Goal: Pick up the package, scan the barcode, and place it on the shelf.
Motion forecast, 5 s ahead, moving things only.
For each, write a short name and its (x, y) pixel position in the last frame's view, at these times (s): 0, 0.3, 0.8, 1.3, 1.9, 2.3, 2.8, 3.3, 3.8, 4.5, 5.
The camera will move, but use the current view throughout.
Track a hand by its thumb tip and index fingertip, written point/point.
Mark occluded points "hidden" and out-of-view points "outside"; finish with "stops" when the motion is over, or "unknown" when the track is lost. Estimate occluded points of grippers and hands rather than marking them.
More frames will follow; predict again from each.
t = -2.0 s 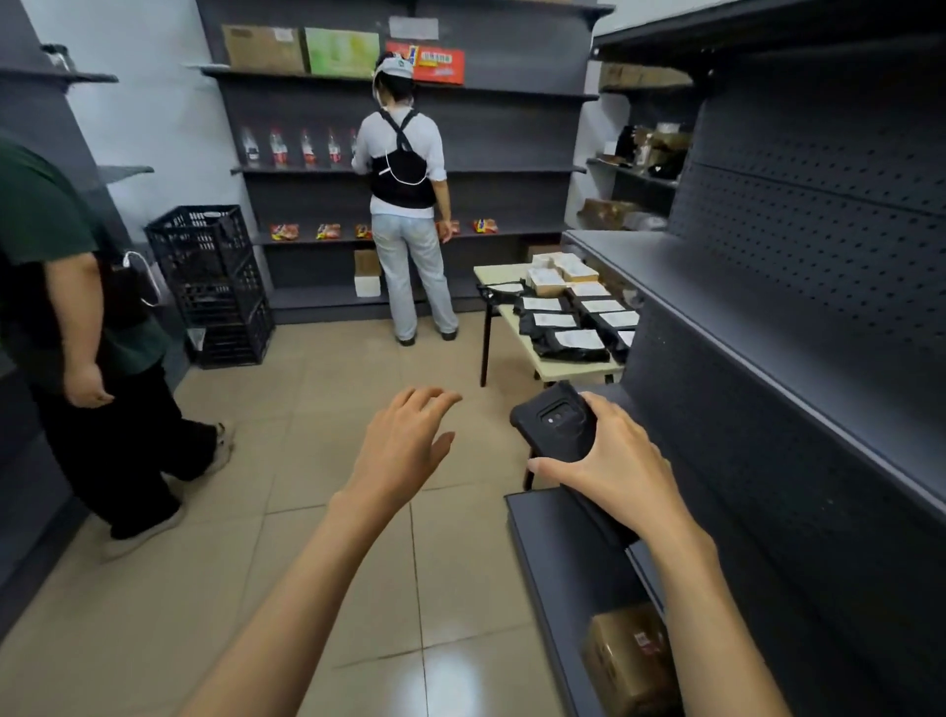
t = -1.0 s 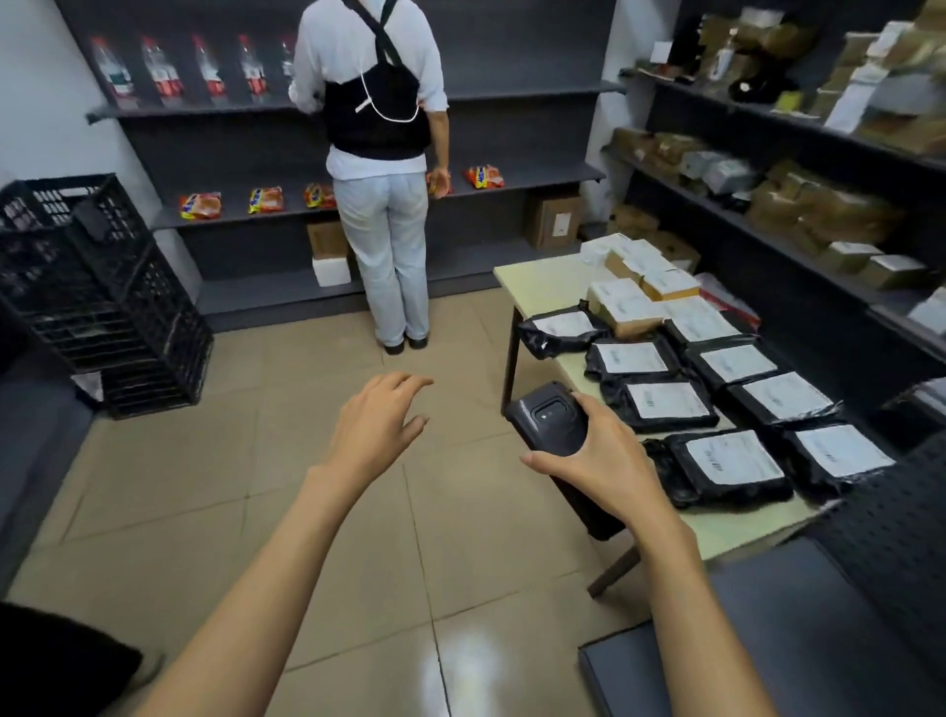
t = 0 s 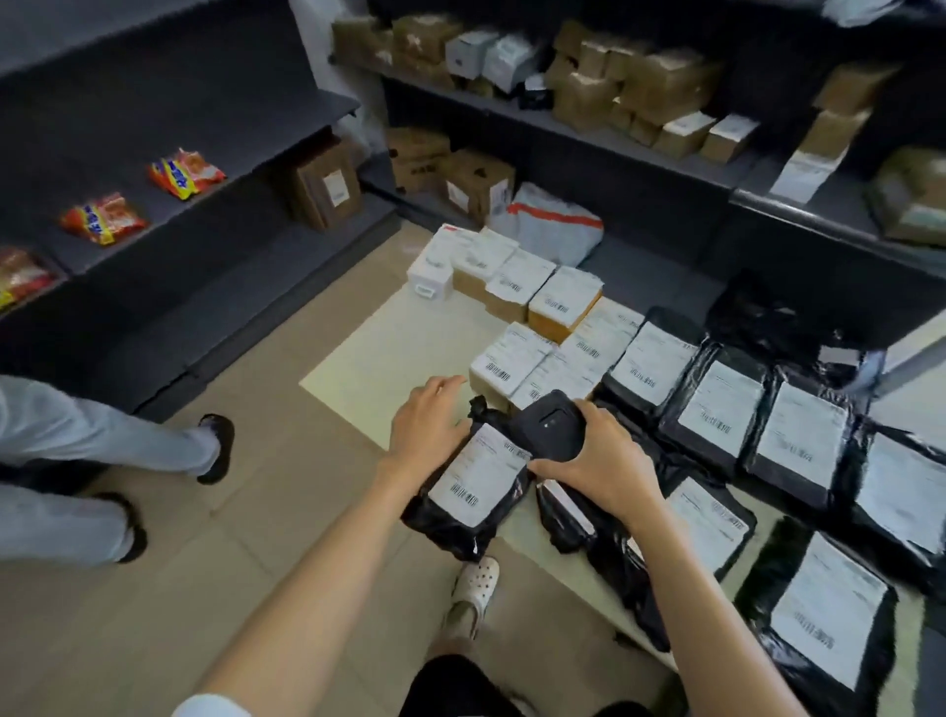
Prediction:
black handheld barcode scanner: (559, 439) (561, 381) (552, 369) (557, 369) (647, 377) (716, 429) (701, 420) (728, 558) outside hidden hidden
small cardboard box with white label: (510, 362) (510, 362) (489, 355) (487, 338) (587, 297) (643, 312) (634, 302) (715, 420) outside hidden hidden
left hand: (463, 417)/(461, 375) (484, 371)/(505, 335) (468, 360)/(512, 331) (473, 366)/(469, 312) (560, 335)/(579, 256) (607, 349)/(632, 271) (595, 339)/(631, 258) (661, 428)/(736, 366) outside unknown
right hand: (527, 459)/(570, 398) (529, 388)/(580, 351) (524, 373)/(572, 348) (528, 374)/(577, 347) (609, 379)/(674, 354) (674, 430)/(749, 403) (655, 422)/(741, 395) (668, 533)/(790, 546) outside unknown

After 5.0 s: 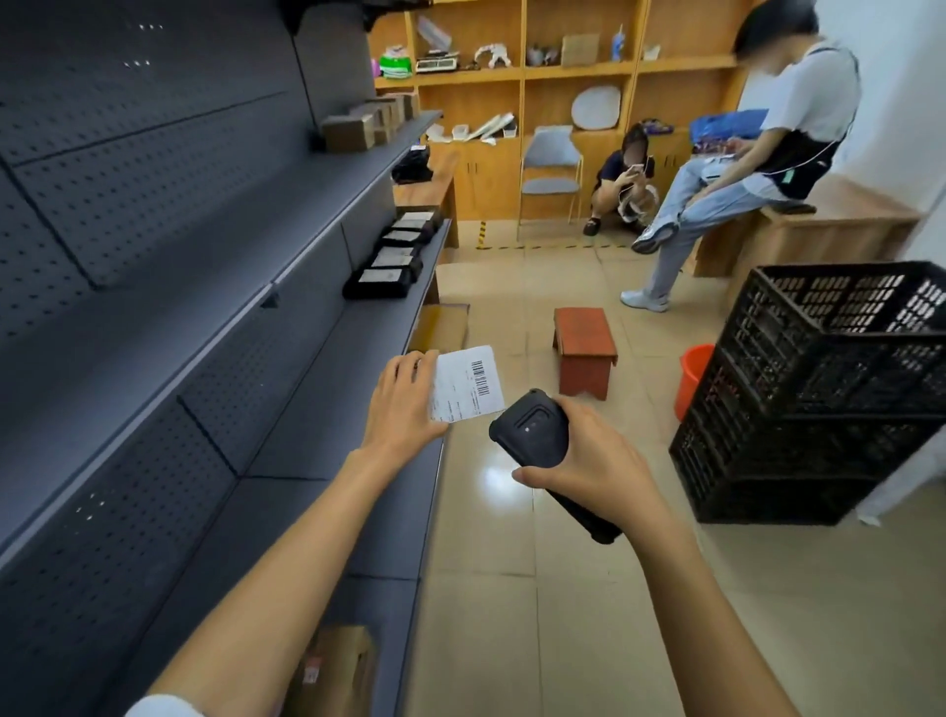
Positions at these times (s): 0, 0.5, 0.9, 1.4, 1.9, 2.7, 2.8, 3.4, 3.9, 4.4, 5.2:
black handheld barcode scanner: (542, 444) (551, 267) (501, 174) (425, 132) (395, 125) (398, 131) (397, 132) (385, 155) (454, 290) (435, 538) hidden
small cardboard box with white label: (458, 384) (496, 241) (455, 139) (386, 100) (375, 109) (388, 100) (390, 99) (392, 104) hidden hidden hidden
left hand: (451, 421)/(433, 354) (489, 273)/(476, 226) (441, 175)/(427, 129) (369, 139)/(349, 94) (338, 143)/(336, 118) (355, 138)/(349, 123) (356, 138)/(349, 121) (374, 191)/(359, 183) (499, 378)/(479, 387) (557, 676)/outside unknown
right hand: (515, 475)/(538, 412) (536, 280)/(546, 252) (492, 185)/(496, 162) (420, 139)/(420, 113) (396, 134)/(386, 114) (405, 139)/(386, 121) (404, 139)/(385, 121) (403, 162)/(358, 137) (486, 291)/(425, 290) (477, 525)/(406, 579) unknown

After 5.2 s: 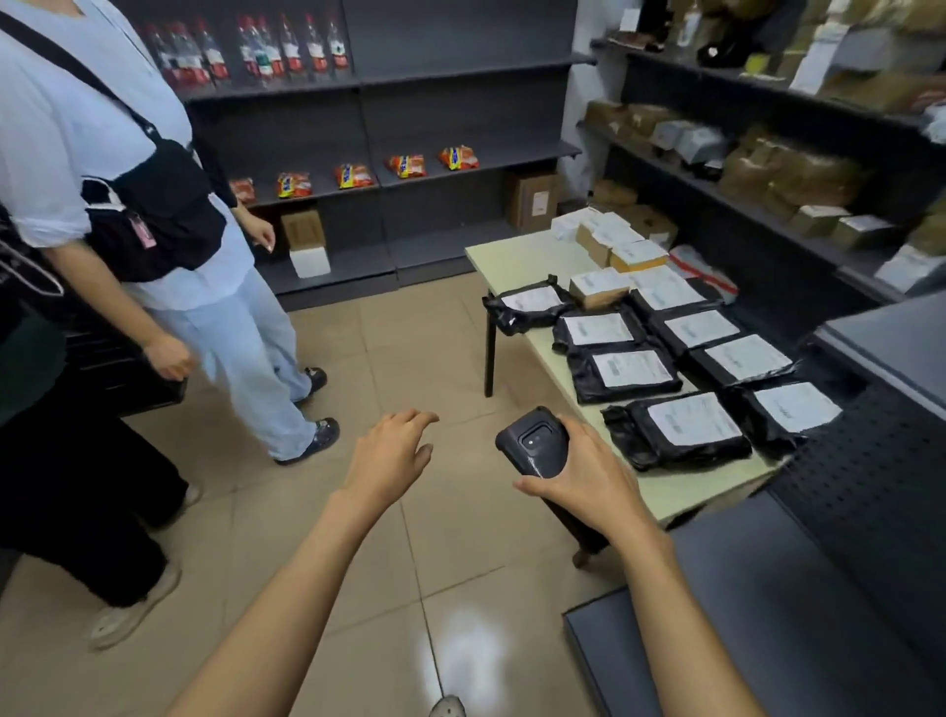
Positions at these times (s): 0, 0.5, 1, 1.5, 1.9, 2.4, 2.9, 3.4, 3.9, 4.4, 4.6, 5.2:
black handheld barcode scanner: (542, 457) (540, 318) (562, 287) (551, 282) (561, 250) (570, 222) (582, 192) (620, 177) (621, 189) (623, 248) (614, 288) (555, 550)
black plastic mailer with white label: (531, 303) (531, 303) (534, 300) (532, 308) (536, 256) (537, 231) (590, 175) (645, 165) (646, 178) (673, 255) (677, 311) (677, 635)
left hand: (428, 443)/(434, 415) (479, 320)/(486, 304) (519, 308)/(515, 286) (515, 316)/(515, 287) (514, 267)/(525, 232) (508, 245)/(530, 203) (556, 191)/(577, 140) (604, 180)/(632, 123) (609, 191)/(638, 136) (626, 250)/(679, 208) (627, 298)/(694, 263) (621, 545)/(736, 603)
right hand: (512, 483)/(547, 426) (516, 324)/(548, 303) (543, 287)/(578, 278) (532, 279)/(570, 276) (541, 248)/(578, 245) (552, 222)/(590, 214) (561, 193)/(598, 185) (596, 180)/(642, 170) (597, 189)/(644, 181) (600, 239)/(652, 251) (592, 274)/(637, 297) (552, 502)/(581, 597)

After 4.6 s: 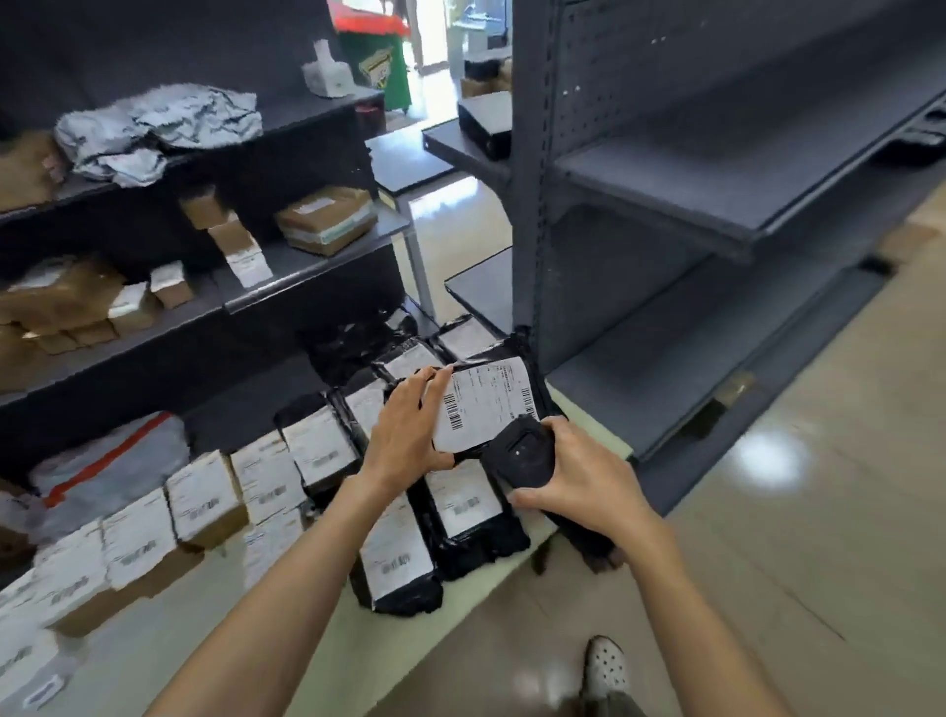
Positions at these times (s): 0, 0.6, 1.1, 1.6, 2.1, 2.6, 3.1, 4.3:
black handheld barcode scanner: (528, 460) outside outside outside outside outside outside outside
black plastic mailer with white label: (476, 404) (937, 384) outside outside outside outside outside outside
left hand: (458, 463)/(445, 368) (836, 435)/(866, 347) outside outside outside outside outside outside/(930, 166)
right hand: (504, 496)/(535, 430) outside outside outside outside outside outside outside

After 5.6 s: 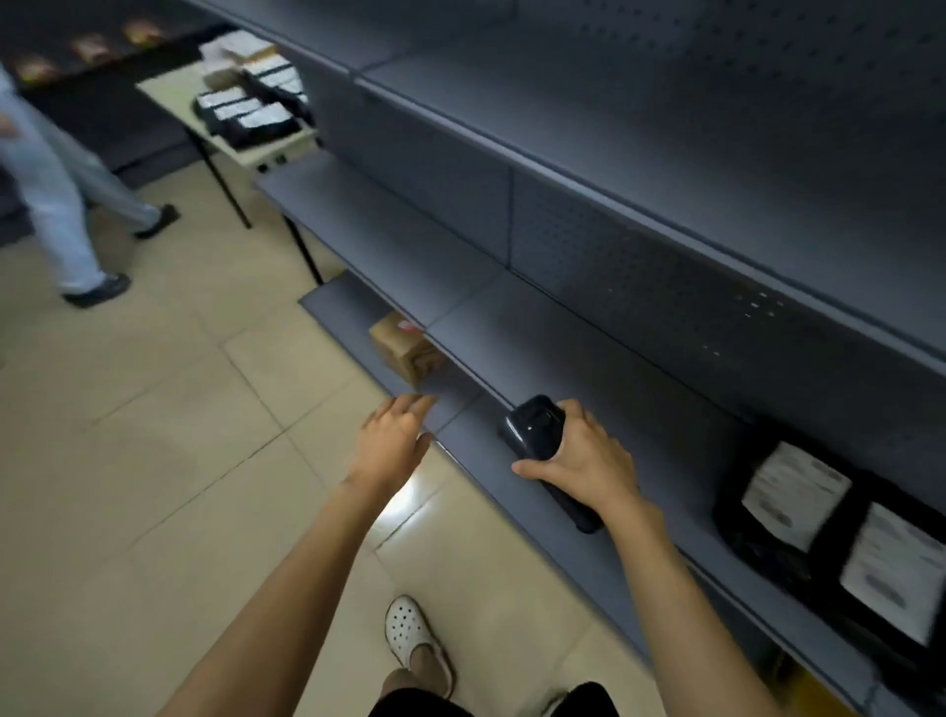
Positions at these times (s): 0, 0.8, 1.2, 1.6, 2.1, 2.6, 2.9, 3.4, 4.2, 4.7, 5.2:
black handheld barcode scanner: (542, 439) (142, 270) (70, 167) (50, 134) (76, 80) (149, 32) (187, 48) (192, 53) outside outside outside
small cardboard box with white label: (220, 72) (220, 72) (220, 72) (220, 72) (220, 72) (220, 72) (220, 72) (216, 74) outside outside outside
left hand: (424, 440)/(431, 400) (80, 328)/(74, 301) (19, 207)/(13, 187) outside (44, 91)/(50, 80) (130, 47)/(137, 38) (182, 62)/(190, 53) (196, 71)/(206, 57) outside outside outside
right hand: (512, 466)/(554, 414) (116, 292)/(151, 247) (47, 181)/(76, 152) (32, 145)/(56, 124) (56, 86)/(87, 74) (133, 35)/(160, 27) (170, 47)/(204, 45) (178, 52)/(208, 53) outside outside outside

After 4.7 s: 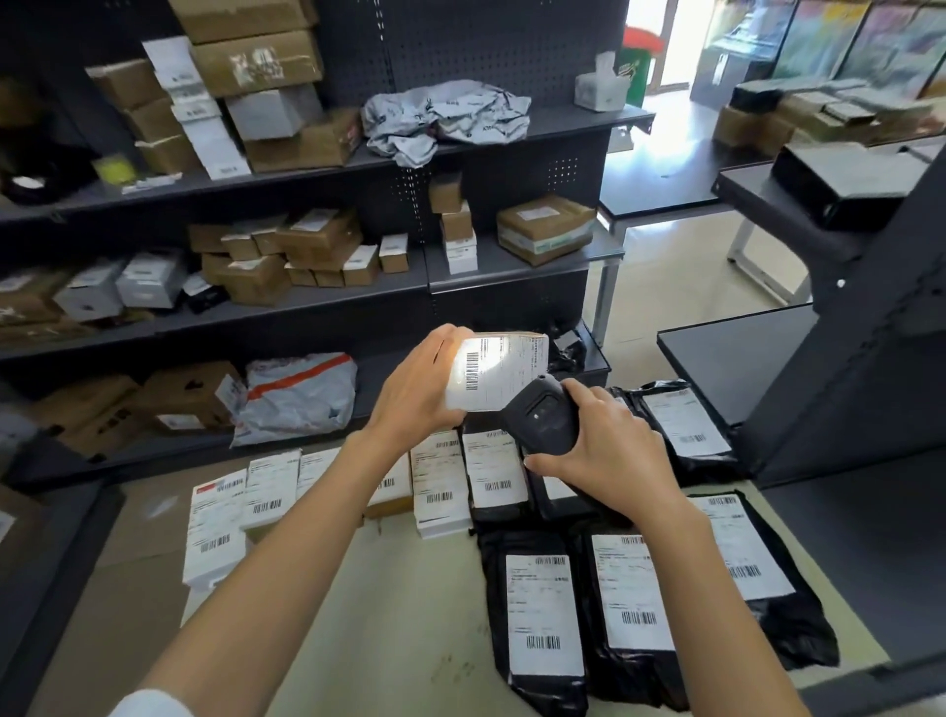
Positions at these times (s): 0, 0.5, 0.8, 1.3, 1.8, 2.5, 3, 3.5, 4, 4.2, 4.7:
black handheld barcode scanner: (550, 423) (563, 480) (599, 561) outside outside hidden hidden outside outside outside outside
small cardboard box with white label: (494, 371) (505, 407) (560, 460) (862, 682) outside outside outside outside outside outside outside
left hand: (476, 410)/(475, 342) (472, 445)/(482, 369) (516, 496)/(541, 413) (798, 703)/(860, 620) outside outside outside outside outside outside outside
right hand: (524, 456)/(558, 380) (531, 509)/(579, 436) (559, 588)/(632, 520) outside outside unknown

